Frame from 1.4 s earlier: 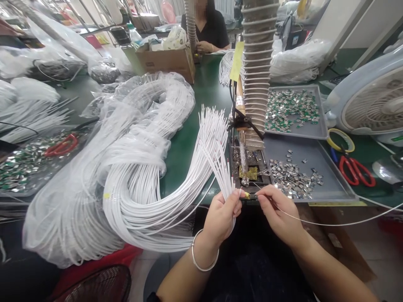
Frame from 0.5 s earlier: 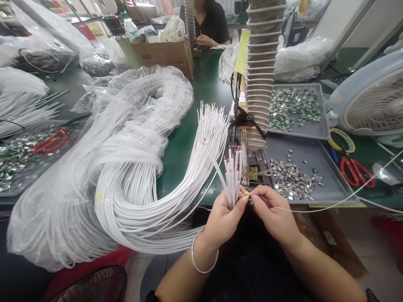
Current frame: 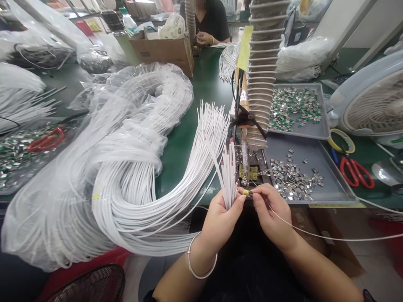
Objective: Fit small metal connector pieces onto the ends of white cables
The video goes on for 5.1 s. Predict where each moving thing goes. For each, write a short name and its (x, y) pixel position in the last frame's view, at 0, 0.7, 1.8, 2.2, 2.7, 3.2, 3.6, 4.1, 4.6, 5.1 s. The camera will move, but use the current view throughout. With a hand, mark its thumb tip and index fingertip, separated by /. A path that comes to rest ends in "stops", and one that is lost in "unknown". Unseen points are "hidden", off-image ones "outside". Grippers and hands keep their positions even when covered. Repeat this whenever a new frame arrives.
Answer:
handful of white cables: (229, 185) (230, 183) (229, 175) stops
thin solder wire: (318, 236) (320, 239) (319, 217) (317, 221) (315, 220) (315, 219) (315, 221) (318, 208) stops
small metal connector: (251, 194) (250, 195) (250, 183) (249, 182) (249, 183) (249, 183) (250, 184) (250, 183) (249, 182) (248, 180)
left hand: (244, 196)/(244, 198) (244, 194)/(245, 194) (243, 185)/(244, 183) (243, 184)/(244, 183) (243, 186)/(244, 184) (242, 186)/(244, 184) (243, 185)/(244, 183) (243, 186)/(244, 184) (244, 184)/(244, 184) (243, 182)/(244, 182)
right hand: (255, 195)/(249, 198) (267, 197)/(259, 187) (263, 195)/(254, 192) (263, 196)/(255, 192) (261, 197)/(253, 192) (261, 194)/(251, 191) (261, 195)/(252, 191) (262, 195)/(256, 192) (261, 193)/(254, 191) (261, 192)/(253, 190)

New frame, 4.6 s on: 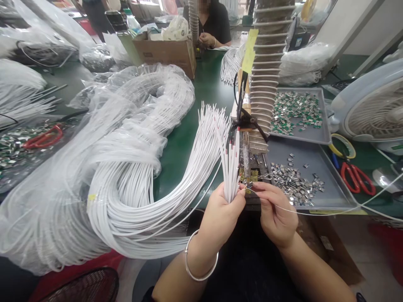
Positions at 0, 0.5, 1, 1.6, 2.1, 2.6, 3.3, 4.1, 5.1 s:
handful of white cables: (230, 180) (230, 178) (229, 179) (219, 191) (218, 189) (221, 188) (230, 191) (229, 194) (228, 188)
thin solder wire: (321, 215) (321, 213) (320, 216) (329, 233) (349, 201) (347, 212) (322, 218) (322, 231) (325, 236)
small metal connector: (249, 186) (249, 184) (249, 185) (246, 207) hidden hidden hidden hidden hidden
left hand: (244, 188)/(244, 188) (244, 186)/(244, 186) (242, 187)/(244, 186) (234, 201)/(239, 203) (234, 201)/(236, 196) (238, 196)/(234, 192) (247, 202)/(244, 207) (250, 202)/(247, 207) (246, 194)/(245, 194)
right hand: (262, 198)/(254, 196) (261, 197)/(254, 194) (259, 197)/(252, 194) (264, 211)/(257, 207) (283, 173)/(278, 174) (283, 181)/(276, 178) (250, 201)/(247, 206) (257, 199)/(251, 202) (268, 206)/(264, 195)

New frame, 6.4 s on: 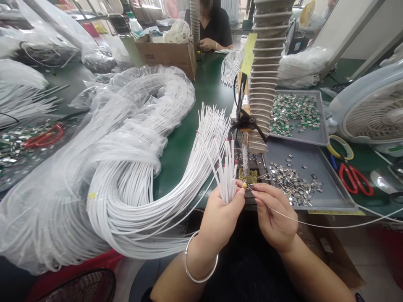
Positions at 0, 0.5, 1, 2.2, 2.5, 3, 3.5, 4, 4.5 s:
handful of white cables: (227, 182) (228, 183) (228, 181) (226, 180) (226, 184) (215, 193) (218, 189) (222, 194) (229, 201)
thin solder wire: (318, 226) (318, 217) (317, 213) (317, 216) (318, 215) (346, 218) (346, 186) (336, 227) (319, 218)
small metal connector: (249, 186) (249, 188) (250, 184) (247, 185) (246, 188) (250, 208) (249, 209) hidden hidden
left hand: (243, 188)/(244, 187) (246, 190)/(244, 190) (243, 187)/(244, 189) (244, 186)/(243, 188) (245, 189)/(242, 192) (233, 197)/(239, 203) (237, 196)/(234, 194) (240, 198)/(239, 202) (248, 207)/(246, 212)
right hand: (259, 200)/(250, 194) (260, 200)/(252, 196) (259, 197)/(251, 192) (256, 197)/(248, 191) (257, 201)/(249, 196) (284, 183)/(276, 178) (280, 170)/(275, 171) (269, 195)/(263, 195) (253, 204)/(250, 211)

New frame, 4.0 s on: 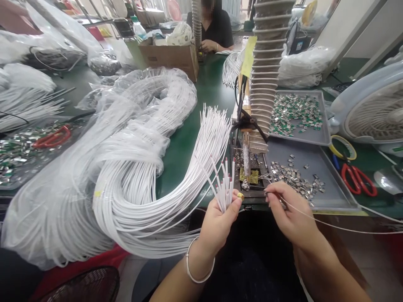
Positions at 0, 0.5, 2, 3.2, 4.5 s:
handful of white cables: (224, 193) (230, 201) (229, 185) (228, 181) (230, 179)
thin solder wire: (337, 226) (320, 217) (322, 222) (320, 224) (322, 214)
small metal connector: hidden (250, 204) (251, 190) (251, 186) (252, 183)
left hand: (242, 197)/(240, 201) (249, 206)/(247, 211) (248, 191)/(246, 192) (248, 187)/(247, 188) (247, 186)/(245, 188)
right hand: (270, 194)/(264, 194) (254, 203)/(251, 210) (264, 203)/(255, 200) (262, 198)/(254, 195) (261, 196)/(255, 195)

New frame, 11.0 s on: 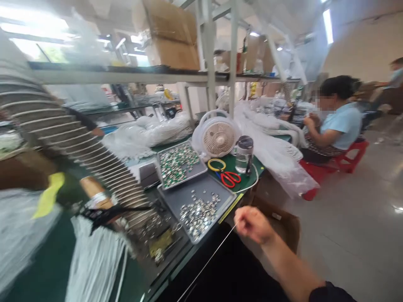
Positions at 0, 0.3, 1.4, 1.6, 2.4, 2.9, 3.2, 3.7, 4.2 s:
thin solder wire: (207, 263) (198, 283) (213, 271) (221, 266) (220, 262) (220, 260) (224, 235) (228, 212) (218, 224)
right hand: (245, 213)/(239, 225) (230, 224)/(224, 233) (183, 292)/(172, 288) (184, 279)/(179, 288) (189, 271)/(185, 281) (192, 266)/(178, 270) (200, 210)/(197, 212) (202, 208)/(201, 208) (193, 223)/(194, 225)

